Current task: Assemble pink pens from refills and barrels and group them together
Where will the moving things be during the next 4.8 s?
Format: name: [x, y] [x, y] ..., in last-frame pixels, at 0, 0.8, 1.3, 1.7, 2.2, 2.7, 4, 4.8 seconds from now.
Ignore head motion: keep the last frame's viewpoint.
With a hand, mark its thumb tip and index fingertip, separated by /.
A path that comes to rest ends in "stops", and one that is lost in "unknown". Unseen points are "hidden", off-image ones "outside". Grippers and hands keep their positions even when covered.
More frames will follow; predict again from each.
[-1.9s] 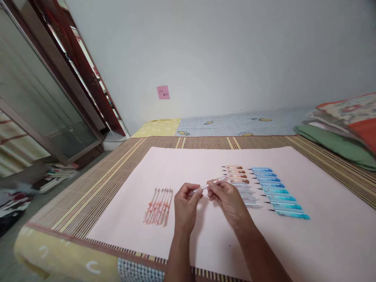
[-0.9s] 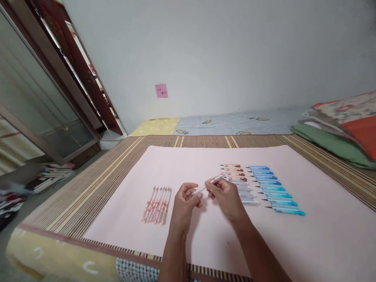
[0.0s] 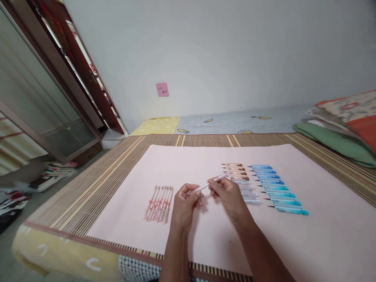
pink pen upper barrel with clip: [219, 179] [222, 177] [209, 191] stops
white pen refill: [204, 186] [197, 182] [190, 177] [193, 179] [208, 184] [214, 180] [208, 192] [210, 191]
translucent pink pen grip section: [196, 190] [188, 190] [184, 187] [185, 188] [194, 189] [191, 185] [195, 198] [197, 197]
left hand: [203, 190]/[198, 188] [190, 184]/[192, 192] [183, 183]/[187, 187] [186, 187]/[184, 190] [197, 192]/[193, 187] [188, 186]/[189, 188] [183, 185]/[194, 185] [186, 182]/[198, 183]
right hand: [207, 179]/[209, 184] [222, 173]/[220, 175] [203, 186]/[200, 191] [203, 182]/[198, 183] [215, 173]/[214, 177] [224, 171]/[222, 174] [196, 192]/[195, 195] [200, 190]/[196, 188]

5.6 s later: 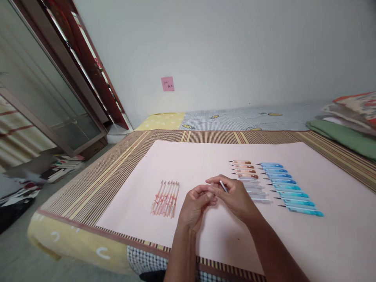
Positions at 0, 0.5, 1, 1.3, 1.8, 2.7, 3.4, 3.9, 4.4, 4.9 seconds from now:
white pen refill: [223, 186] [222, 187] [222, 188] [228, 177] [218, 180] [221, 187] [217, 186] [222, 188] [227, 190] [231, 186]
translucent pink pen grip section: [210, 194] [210, 192] [209, 193] [199, 186] [192, 182] [201, 187] [206, 186] [199, 188] [195, 184] [198, 190]
left hand: [215, 193]/[214, 189] [213, 190]/[211, 189] [212, 190]/[211, 188] [202, 186]/[199, 188] [191, 183]/[187, 182] [203, 188]/[205, 188] [208, 189]/[209, 188] [201, 187]/[198, 184] [196, 184]/[195, 183] [198, 188]/[194, 186]
right hand: [210, 187]/[207, 184] [211, 189]/[205, 183] [209, 186]/[204, 182] [224, 172]/[215, 178] [231, 169]/[222, 176] [224, 189]/[220, 190] [214, 186]/[215, 190] [222, 190]/[221, 193] [228, 192]/[226, 194] [223, 185]/[222, 189]

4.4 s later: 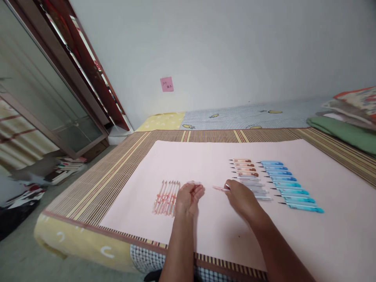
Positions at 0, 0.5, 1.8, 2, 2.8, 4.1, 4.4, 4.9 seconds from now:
pink pen upper barrel with clip: [221, 189] [218, 182] [219, 171] [215, 181] [218, 194] stops
white pen refill: [227, 188] [232, 184] [237, 176] [221, 181] [228, 189] hidden [221, 187] [227, 185]
translucent pink pen grip section: [196, 183] [199, 189] [203, 183] [205, 183] [186, 181] [182, 182] [188, 182] [203, 183]
left hand: [197, 183]/[195, 182] [198, 187]/[195, 185] [207, 179]/[205, 180] [208, 182]/[209, 182] [180, 178]/[180, 178] [178, 179]/[176, 178] [194, 177]/[195, 179] [211, 181]/[209, 184]
right hand: [228, 190]/[226, 192] [223, 183]/[222, 187] [228, 171]/[223, 171] [216, 178]/[213, 181] [224, 190]/[224, 195] [202, 196]/[199, 197] [210, 186]/[211, 189] [212, 184]/[216, 187]

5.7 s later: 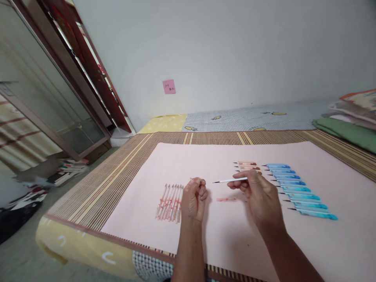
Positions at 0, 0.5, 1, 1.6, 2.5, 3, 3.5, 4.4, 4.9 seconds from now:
white pen refill: [231, 180] [221, 180] [218, 180] [205, 185] [203, 191] [204, 190] [206, 189] [225, 198] [208, 183]
translucent pink pen grip section: [196, 181] [197, 181] [199, 180] [191, 179] [187, 185] [188, 184] [190, 182] hidden hidden
left hand: [200, 179]/[200, 182] [200, 180]/[200, 182] [203, 179]/[202, 181] [194, 177]/[192, 179] [180, 179]/[182, 178] [182, 179]/[183, 178] [187, 177]/[190, 176] [229, 209]/[228, 207] [212, 185]/[215, 192]
right hand: [249, 169]/[236, 176] [236, 174]/[225, 176] [232, 176]/[222, 176] [212, 188]/[208, 194] [212, 196]/[214, 205] [212, 196]/[216, 207] [216, 192]/[220, 203] [222, 192]/[224, 197] [228, 186]/[222, 184]

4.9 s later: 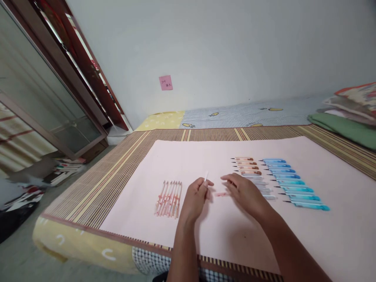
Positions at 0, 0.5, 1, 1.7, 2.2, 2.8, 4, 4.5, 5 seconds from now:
pink pen upper barrel with clip: [224, 194] [220, 182] [204, 171] [199, 171] [225, 178] [224, 178] [226, 177] [221, 181] [225, 178]
white pen refill: [206, 179] [197, 177] [192, 178] [188, 178] [207, 181] [206, 181] [200, 179] [205, 180] [212, 183]
left hand: [210, 181]/[213, 187] [204, 177]/[205, 185] [204, 177]/[205, 180] [199, 177]/[200, 180] [220, 185]/[219, 188] [220, 185]/[219, 189] [209, 179]/[214, 181] [207, 177]/[214, 176] [213, 184]/[219, 184]
right hand: [226, 182]/[220, 180] [217, 184]/[222, 186] [202, 174]/[204, 174] [214, 179]/[211, 180] [234, 168]/[234, 167] [231, 171]/[230, 171] [226, 173]/[220, 177] [221, 180]/[218, 183] [229, 174]/[228, 179]

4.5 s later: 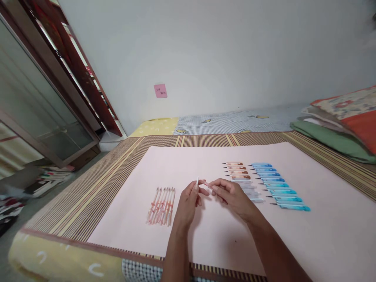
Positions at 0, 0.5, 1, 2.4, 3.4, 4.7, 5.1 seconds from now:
pink pen upper barrel with clip: [211, 186] [215, 184] [223, 189] [225, 183] [223, 182] [221, 182] [221, 180]
white pen refill: [197, 186] [204, 188] [211, 195] [213, 192] [212, 190] hidden hidden
translucent pink pen grip section: hidden hidden hidden [207, 198] [207, 194] [202, 190] [203, 191]
left hand: [199, 183]/[205, 182] [204, 190]/[210, 189] [212, 198]/[215, 199] [208, 188]/[214, 202] [211, 190]/[207, 196] [208, 189]/[204, 191] [208, 190]/[203, 191]
right hand: [211, 185]/[209, 189] [219, 180]/[219, 184] [218, 189]/[221, 192] [217, 187]/[215, 187] [214, 183]/[216, 187] [211, 182]/[210, 185] [209, 181]/[212, 188]

